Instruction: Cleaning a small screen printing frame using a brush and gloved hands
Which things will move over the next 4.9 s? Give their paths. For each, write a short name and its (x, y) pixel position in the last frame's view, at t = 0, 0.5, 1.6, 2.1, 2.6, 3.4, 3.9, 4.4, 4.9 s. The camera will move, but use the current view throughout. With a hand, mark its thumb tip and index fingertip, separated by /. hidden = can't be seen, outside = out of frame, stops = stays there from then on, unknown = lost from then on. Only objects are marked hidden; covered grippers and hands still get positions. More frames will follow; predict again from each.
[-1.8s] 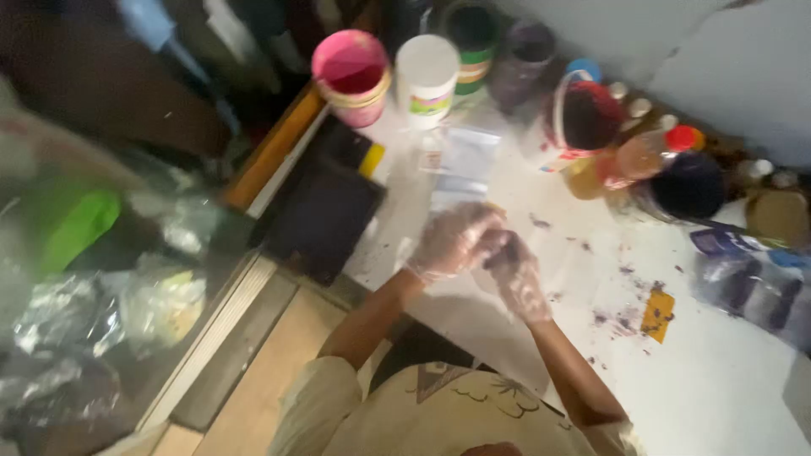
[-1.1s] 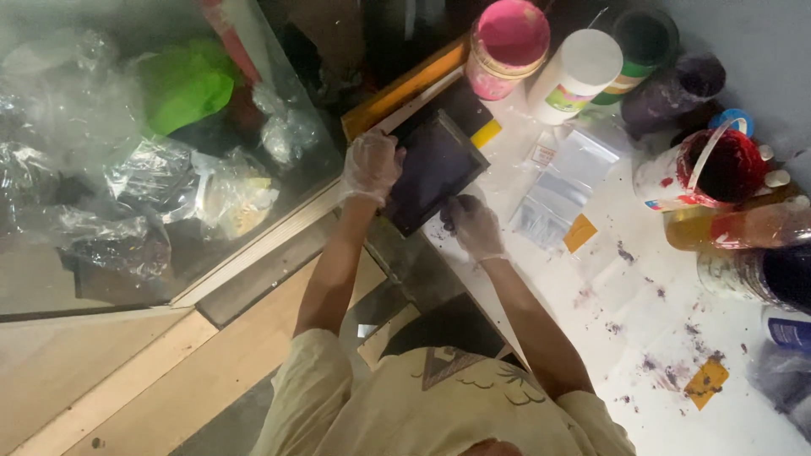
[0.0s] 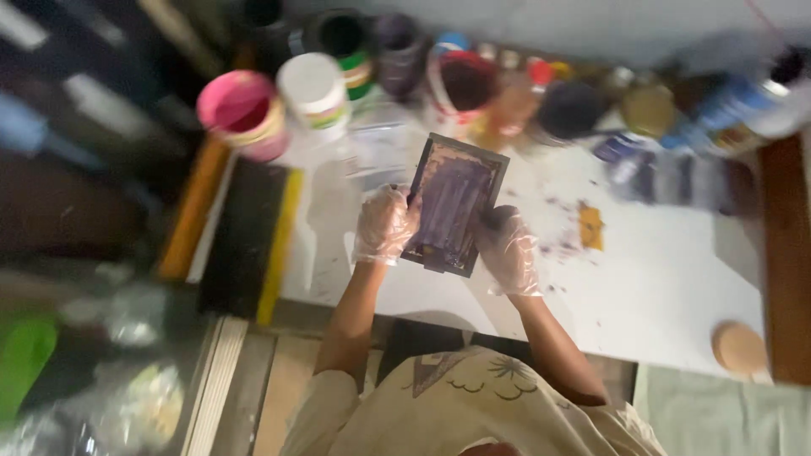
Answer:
small ink-stained screen printing frame: (454, 205) (525, 222) (494, 228) (518, 218) (516, 218) (528, 214) (523, 214) stops
inky brush with green handle: (588, 138) (588, 138) (588, 138) (588, 138) (588, 138) (588, 138) (558, 132) (579, 148) (581, 156)
small dark ink-soaked sponge: (499, 219) (568, 230) (538, 235) (556, 228) (558, 226) (601, 167) (587, 131) (609, 156) (614, 163)
left hand: (421, 195)/(407, 197) (493, 217)/(478, 221) (460, 232)/(446, 235) (486, 218)/(470, 219) (486, 221)/(469, 220) (505, 230)/(505, 203) (496, 233)/(495, 195) stops
right hand: (462, 218)/(486, 222) (542, 237)/(558, 229) (505, 232)/(515, 233) (542, 227)/(549, 224) (540, 225)/(549, 224) (573, 167)/(590, 155) (570, 113)/(562, 114) (587, 145)/(597, 143) (603, 151)/(599, 151)

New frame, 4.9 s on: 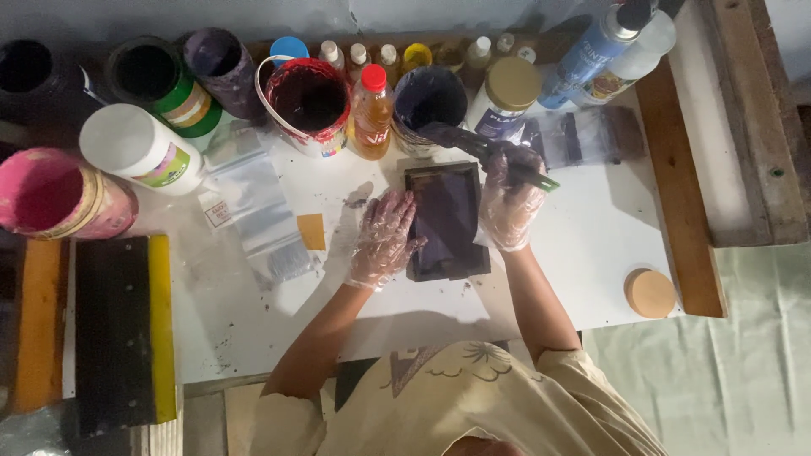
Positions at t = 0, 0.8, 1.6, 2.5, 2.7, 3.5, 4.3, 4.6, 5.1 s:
inky brush with green handle: (489, 153) (506, 209) (524, 159) (457, 130) stops
small dark ink-soaked sponge: (520, 162) (537, 207) (554, 166) (502, 191) (485, 255) (472, 253) (466, 186) (458, 197) (463, 231)
left hand: (430, 241)/(416, 203) (429, 243)/(420, 200) (428, 241)/(419, 204) (429, 247)/(414, 200) (434, 269)/(409, 201) (436, 282)/(417, 212) stops
right hand: (506, 152)/(502, 152) (561, 197)/(551, 201) (576, 152)/(564, 148) (474, 191)/(491, 177) (454, 270)/(466, 250) (469, 271)/(466, 262) (456, 193)/(464, 184) (453, 201)/(455, 196) (460, 240)/(456, 222)

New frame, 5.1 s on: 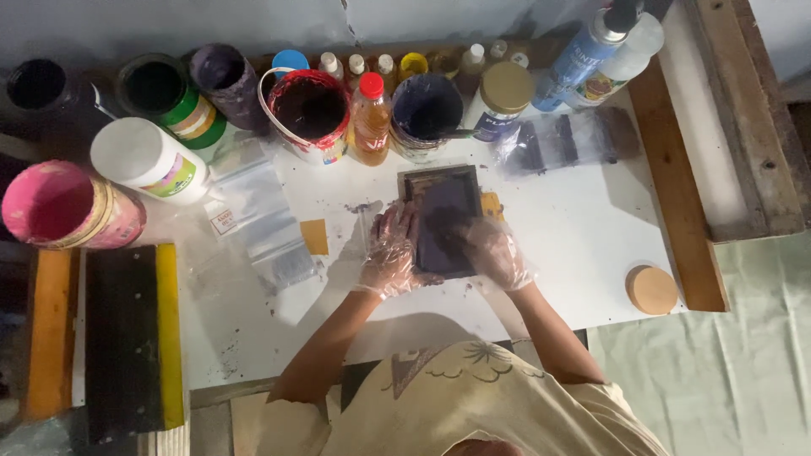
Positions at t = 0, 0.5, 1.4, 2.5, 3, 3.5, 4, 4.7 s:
small dark ink-soaked sponge: (463, 234) (481, 231) (469, 200) (463, 207) (469, 247) (467, 242) (466, 231) (463, 224)
left hand: (439, 283)/(418, 213) (436, 279)/(417, 212) (420, 235)/(426, 214) (431, 280)/(423, 215) (441, 288)/(418, 215) (427, 282)/(421, 215) (439, 286)/(417, 215) (440, 268)/(421, 214)
right hand: (460, 244)/(455, 226) (471, 233)/(472, 228) (459, 199)/(468, 194) (445, 213)/(448, 202) (464, 261)/(459, 242) (456, 247)/(454, 237) (454, 236)/(453, 230) (452, 228)/(452, 223)

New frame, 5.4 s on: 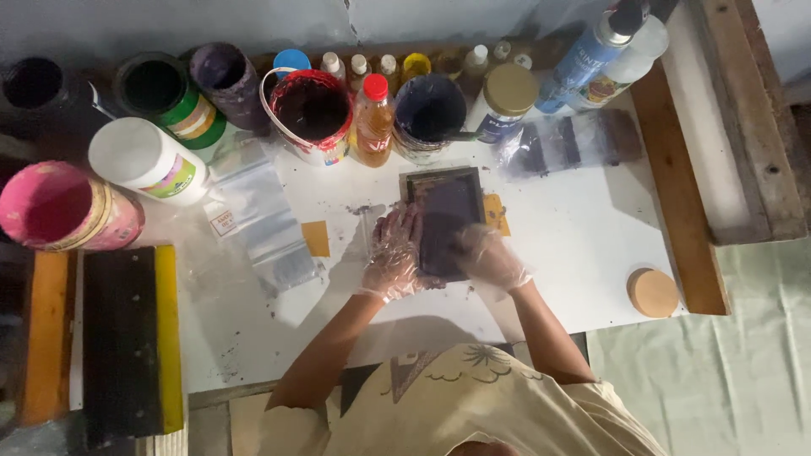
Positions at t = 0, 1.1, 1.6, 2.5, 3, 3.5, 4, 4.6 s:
small dark ink-soaked sponge: (463, 242) (466, 247) (466, 202) (465, 223) (477, 252) (461, 209) (463, 190) (464, 227)
left hand: (440, 289)/(422, 216) (415, 233)/(425, 213) (442, 281)/(420, 213) (417, 235)/(427, 214) (439, 282)/(419, 212) (431, 240)/(427, 218) (439, 281)/(422, 215) (422, 240)/(429, 214)
right hand: (446, 251)/(449, 248) (455, 265)/(458, 252) (452, 208)/(457, 198) (459, 230)/(462, 224) (468, 268)/(464, 251) (448, 218)/(454, 209) (448, 191)/(452, 184) (451, 232)/(456, 221)

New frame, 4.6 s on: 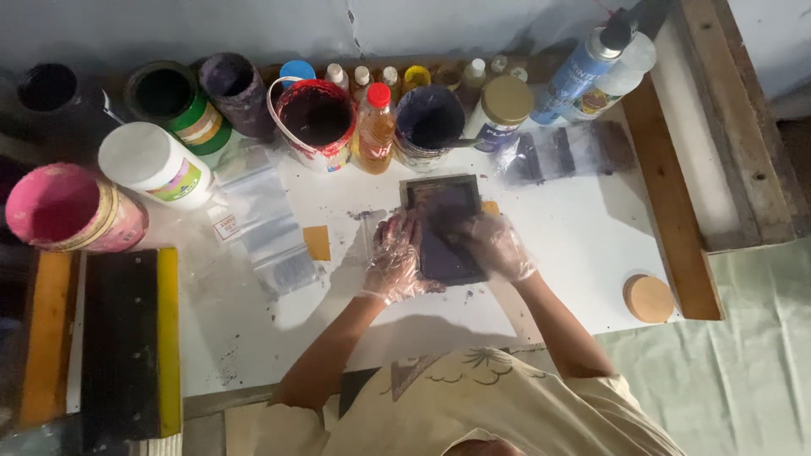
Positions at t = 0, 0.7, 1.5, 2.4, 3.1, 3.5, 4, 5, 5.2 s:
small dark ink-soaked sponge: (464, 233) (459, 219) (472, 243) (472, 241) (458, 207) (471, 229) (455, 219) (462, 227) (458, 212)
left hand: (423, 245)/(430, 220) (414, 240)/(429, 222) (441, 290)/(420, 221) (439, 290)/(420, 223) (423, 243)/(425, 216) (437, 278)/(422, 223) (417, 239)/(428, 219) stops
right hand: (451, 239)/(456, 227) (454, 226)/(453, 214) (461, 250)/(460, 249) (457, 256)/(455, 249) (442, 212)/(447, 205) (455, 241)/(456, 233) (442, 230)/(439, 214) (448, 238)/(451, 228) (449, 218)/(450, 208)

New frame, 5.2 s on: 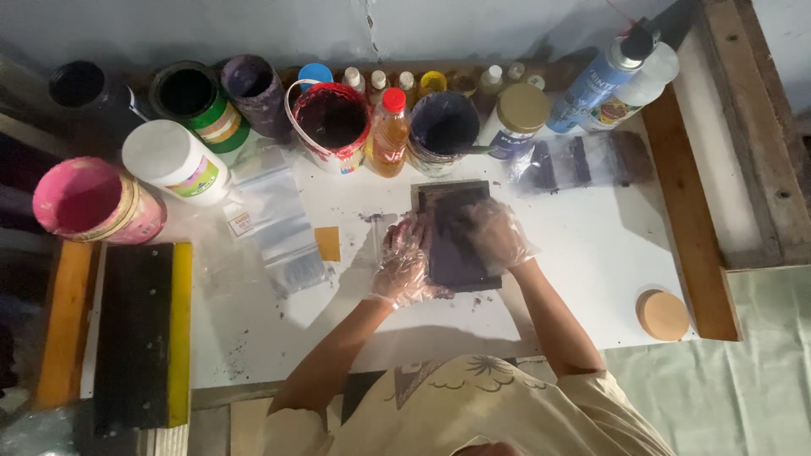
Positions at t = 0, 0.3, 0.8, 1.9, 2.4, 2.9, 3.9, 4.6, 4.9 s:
small dark ink-soaked sponge: (470, 218) (482, 209) (492, 242) (474, 232) (478, 214) (474, 232) (469, 211) (480, 258) (481, 214)
left hand: (424, 247)/(439, 225) (448, 293)/(433, 224) (452, 296)/(430, 225) (435, 246)/(440, 222) (425, 238)/(439, 222) (440, 255)/(440, 228) (450, 288)/(437, 224) (440, 249)/(440, 222) (452, 272)/(435, 223)
right hand: (461, 223)/(462, 213) (467, 207)/(480, 204) (486, 250)/(487, 244) (469, 241)/(467, 232) (459, 221)/(463, 214) (464, 236)/(464, 228) (464, 212)/(464, 204) (472, 270)/(466, 257) (463, 212)/(471, 206)

